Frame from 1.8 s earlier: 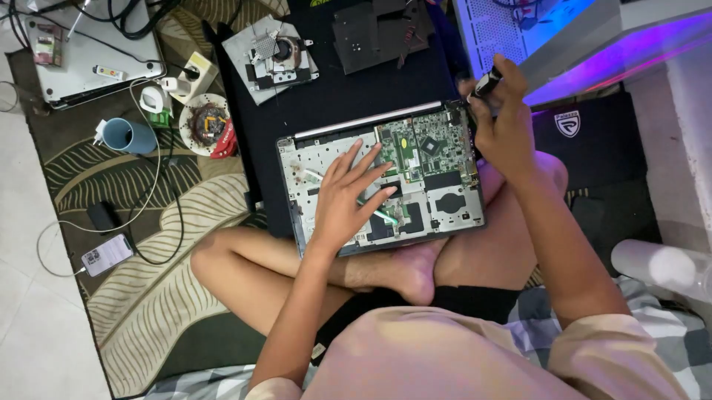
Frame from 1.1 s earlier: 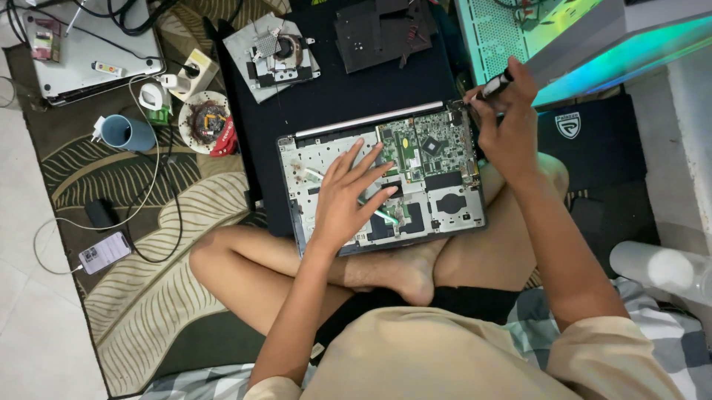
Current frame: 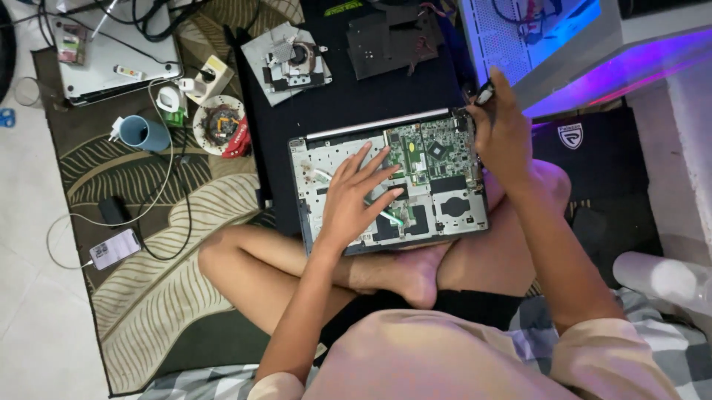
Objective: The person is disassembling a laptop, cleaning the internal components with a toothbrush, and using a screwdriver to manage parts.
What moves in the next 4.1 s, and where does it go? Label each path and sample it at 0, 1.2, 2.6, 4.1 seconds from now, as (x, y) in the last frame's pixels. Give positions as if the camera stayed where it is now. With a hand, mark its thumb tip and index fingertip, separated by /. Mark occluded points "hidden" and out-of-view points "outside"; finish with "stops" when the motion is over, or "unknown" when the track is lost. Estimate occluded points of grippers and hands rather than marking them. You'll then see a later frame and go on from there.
black and white screwdriver: (485, 93) (369, 170) stops
green and white toothbrush: (365, 201) (355, 194) (393, 269) (406, 249)
small square metal heatsink: (283, 51) (277, 47) (355, 248) (359, 242)
left hand: (400, 192)/(400, 168) (282, 58)/(266, 44) (302, 262)/(357, 223) (337, 235)/(356, 209)
right hand: (474, 109)/(495, 74) (371, 213)/(378, 208) (420, 278)/(412, 268) (441, 259)/(433, 252)

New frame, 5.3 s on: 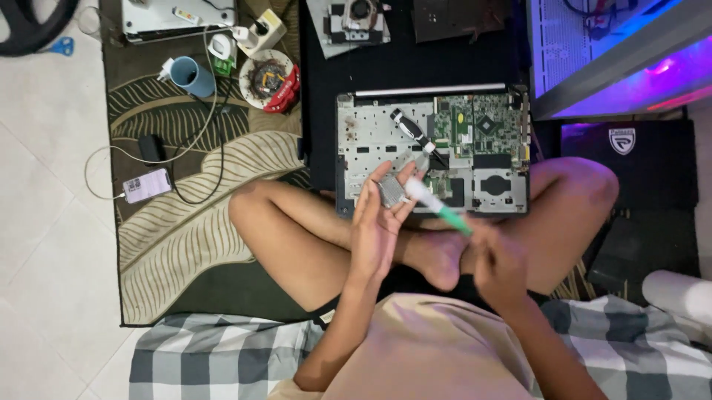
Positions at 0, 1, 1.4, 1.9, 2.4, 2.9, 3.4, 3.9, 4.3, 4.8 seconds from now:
green and white toothbrush: (444, 211) (432, 219) (444, 209) (435, 210) (421, 221) (412, 219) (419, 228) (436, 202) (425, 208) (435, 193)
small square metal heatsink: (392, 191) (396, 198) (399, 199) (387, 199) (389, 202) (368, 191) (361, 194) (369, 198) (376, 198) (380, 196)
left hand: (369, 184)/(388, 162) (415, 206)/(401, 191) (419, 204)/(403, 190) (360, 180)/(404, 171) (353, 183)/(423, 184) (327, 181)/(379, 180) (329, 173)/(364, 184) (333, 180)/(381, 173) (342, 178)/(384, 159) (347, 170)/(393, 152)
right hand: (479, 239)/(473, 230) (475, 242)/(466, 230) (480, 228)/(470, 218) (465, 233)/(455, 220) (452, 242)/(442, 235) (444, 240)/(432, 227) (449, 238)/(432, 228) (465, 229)/(454, 214) (459, 225)/(450, 215) (470, 212)/(454, 197)

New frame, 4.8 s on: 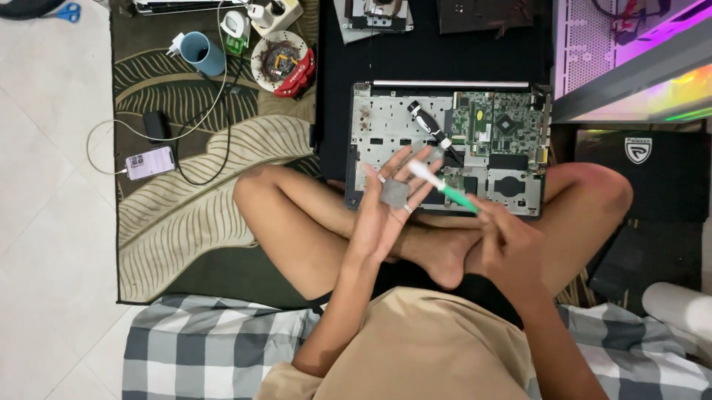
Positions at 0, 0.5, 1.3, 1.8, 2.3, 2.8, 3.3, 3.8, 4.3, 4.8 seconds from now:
green and white toothbrush: (451, 192) (444, 198) (417, 222) (419, 214) (429, 208) (409, 229) (426, 204) (419, 216) (419, 215) (427, 218)
small square metal heatsink: (395, 192) (387, 197) (383, 198) (387, 201) (390, 196) (374, 188) (395, 197) (379, 185) stops
left hand: (364, 163)/(411, 147) (374, 168)/(390, 183) (344, 172)/(396, 155) (347, 169)/(404, 140) (349, 163)/(410, 134) (329, 164)/(403, 141) (351, 168)/(426, 146) (333, 165)/(398, 133) stops
right hand: (486, 215)/(471, 199) (477, 215)/(462, 207) (448, 241)/(434, 231) (455, 240)/(440, 225) (465, 230)/(449, 217) (442, 246)/(427, 235) (458, 226)/(442, 212) (445, 236)/(435, 224) (445, 239)/(436, 226) (457, 238)/(444, 231)

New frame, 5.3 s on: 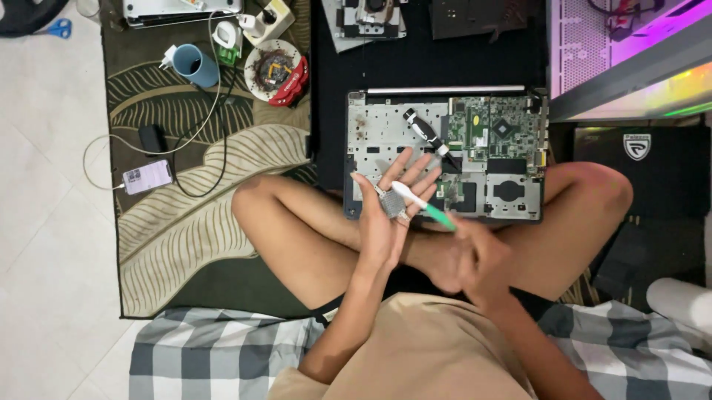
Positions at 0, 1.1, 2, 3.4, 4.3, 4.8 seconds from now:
green and white toothbrush: (432, 211) (521, 153) (455, 78) stops
small square metal heatsink: (392, 203) (382, 197) (452, 162) (504, 130) stops
left hand: (348, 174)/(409, 148) (379, 179)/(382, 191) (460, 163)/(458, 150) (502, 171)/(506, 131) (499, 173)/(503, 132) (471, 129)/(478, 116)
right hand: (467, 237)/(451, 218) (556, 170)/(544, 164) (487, 164)/(480, 143) (516, 127)/(520, 115) (513, 126)/(513, 114) (492, 133)/(491, 123)

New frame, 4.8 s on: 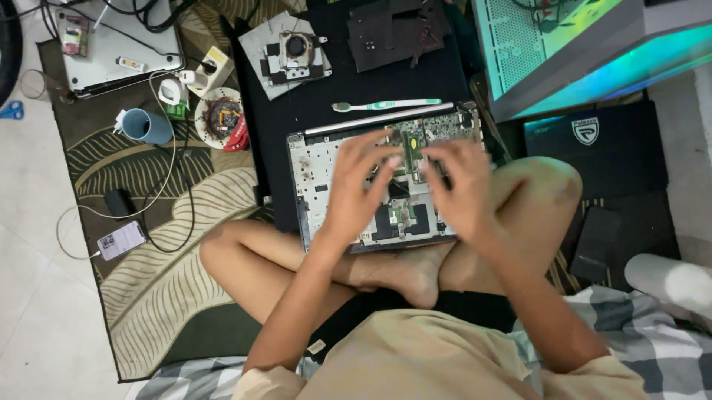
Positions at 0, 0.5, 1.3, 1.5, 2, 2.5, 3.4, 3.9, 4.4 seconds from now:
black and white screwdriver: (362, 161) (362, 157) (365, 160) (363, 163) (408, 203) (457, 314) (442, 276) (471, 260) (496, 158)
tiny screw: hidden hidden hidden (320, 20) (352, 233) (399, 249) (392, 249) (416, 233) (461, 163)
left hand: (398, 164)/(403, 150) (357, 43)/(361, 30) (353, 9)/(348, 11) (317, 20)/(323, 36) (348, 233)/(345, 241) (388, 237)/(383, 237) (385, 247)/(375, 236) (413, 233)/(412, 207) (448, 194)/(453, 156)
right hand: (423, 160)/(421, 151) (365, 185)/(366, 156) (360, 183)/(363, 158) (362, 178)/(362, 157) (405, 211)/(439, 154) (463, 281)/(535, 283) (452, 261)/(507, 263) (453, 242)/(534, 252) (485, 162)/(493, 143)

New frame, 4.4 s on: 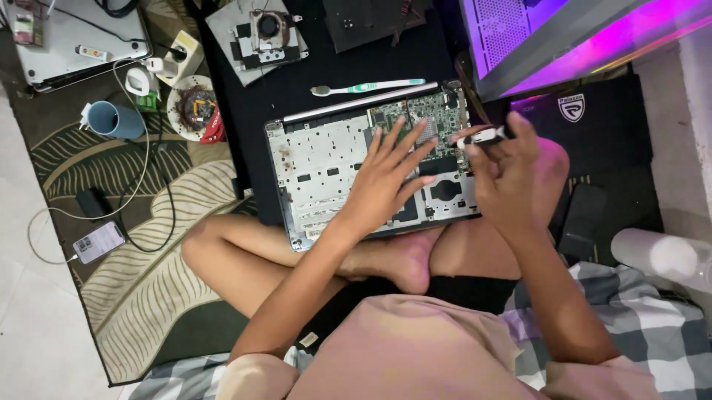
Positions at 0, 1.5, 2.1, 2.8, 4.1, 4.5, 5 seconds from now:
black and white screwdriver: (485, 137) (459, 138) stops
right hand: (474, 142)/(481, 122) (444, 150)/(454, 128) (445, 152)/(484, 118) (453, 147)/(470, 110) (438, 145)/(472, 105) (449, 149)/(479, 110) (452, 152)/(447, 136)

